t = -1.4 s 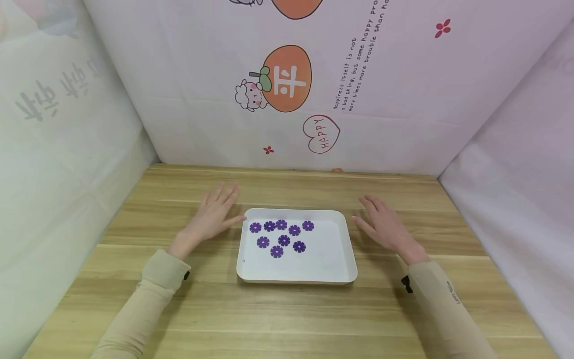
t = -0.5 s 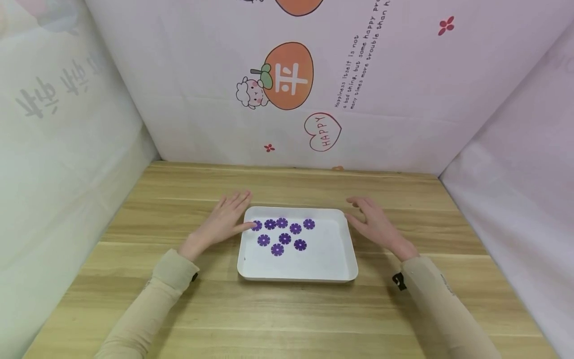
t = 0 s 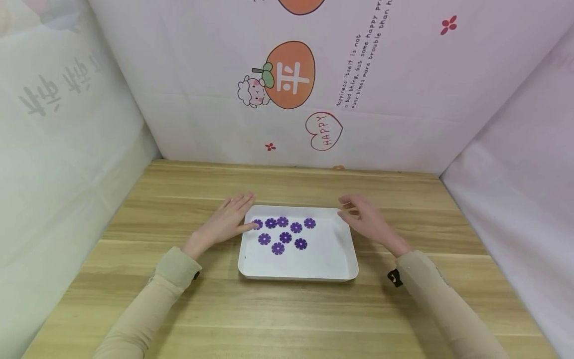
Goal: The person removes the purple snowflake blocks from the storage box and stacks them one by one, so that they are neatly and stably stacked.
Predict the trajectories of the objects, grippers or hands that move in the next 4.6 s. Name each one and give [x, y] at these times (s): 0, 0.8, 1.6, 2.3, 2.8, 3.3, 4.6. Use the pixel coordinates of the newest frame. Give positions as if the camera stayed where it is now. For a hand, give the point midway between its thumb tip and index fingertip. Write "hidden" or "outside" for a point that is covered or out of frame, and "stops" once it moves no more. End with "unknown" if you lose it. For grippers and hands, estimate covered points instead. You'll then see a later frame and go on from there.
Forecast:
right hand: [345, 207] [332, 214] [323, 222] [319, 226] stops

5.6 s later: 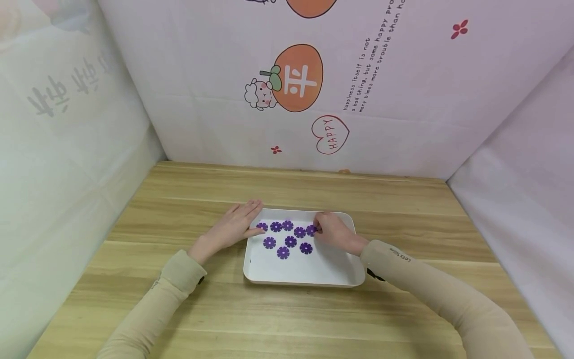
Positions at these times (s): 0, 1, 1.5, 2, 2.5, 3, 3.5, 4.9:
purple snowflake block: [312, 230] [314, 230] [323, 227] [335, 225] [350, 223] [364, 224] [375, 228] [382, 235]
right hand: [321, 232] [323, 231] [333, 229] [345, 227] [359, 226] [373, 228] [384, 230] [392, 238]

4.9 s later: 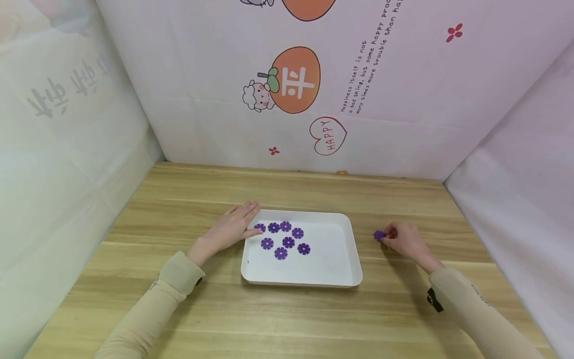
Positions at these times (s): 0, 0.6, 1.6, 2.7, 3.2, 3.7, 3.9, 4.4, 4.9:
right hand: [389, 238] [389, 239] [384, 231] [356, 228] [346, 231] [338, 236] [334, 238] [327, 243] [320, 247]

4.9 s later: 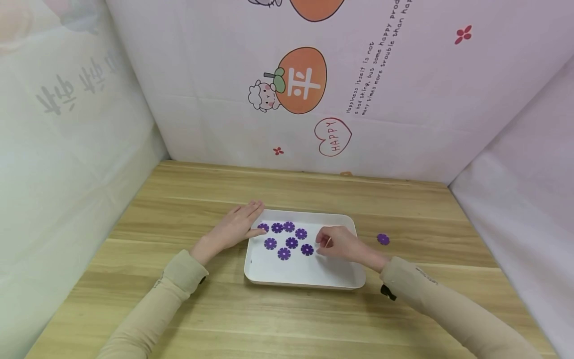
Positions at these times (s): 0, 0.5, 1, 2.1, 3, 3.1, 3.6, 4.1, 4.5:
dark purple snowflake block: [307, 249] [307, 249] [307, 250] [307, 250] [309, 251] [311, 250] [319, 242] [332, 236] [343, 232]
right hand: [324, 248] [321, 250] [318, 250] [317, 251] [320, 252] [321, 252] [329, 245] [342, 239] [352, 235]

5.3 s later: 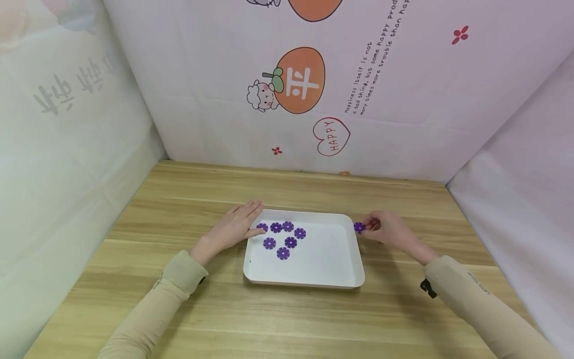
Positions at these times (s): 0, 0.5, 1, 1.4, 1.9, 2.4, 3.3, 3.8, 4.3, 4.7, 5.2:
dark purple snowflake block: [360, 227] [368, 228] [377, 229] [380, 233] stops
right hand: [369, 231] [378, 230] [386, 233] [390, 236] [391, 238] [391, 239] [392, 238] [381, 228] [362, 226] [350, 226] [336, 229]

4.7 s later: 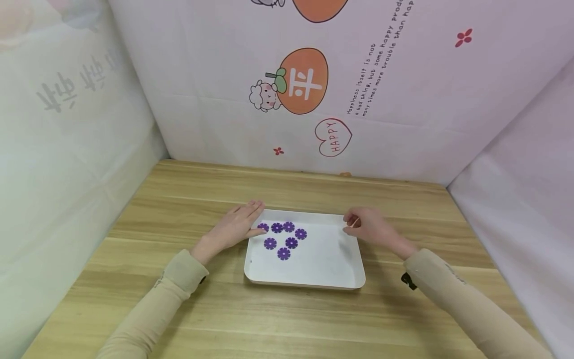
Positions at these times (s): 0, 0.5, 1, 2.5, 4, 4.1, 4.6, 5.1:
right hand: [351, 227] [338, 230] [327, 233] [311, 234] [308, 235] stops

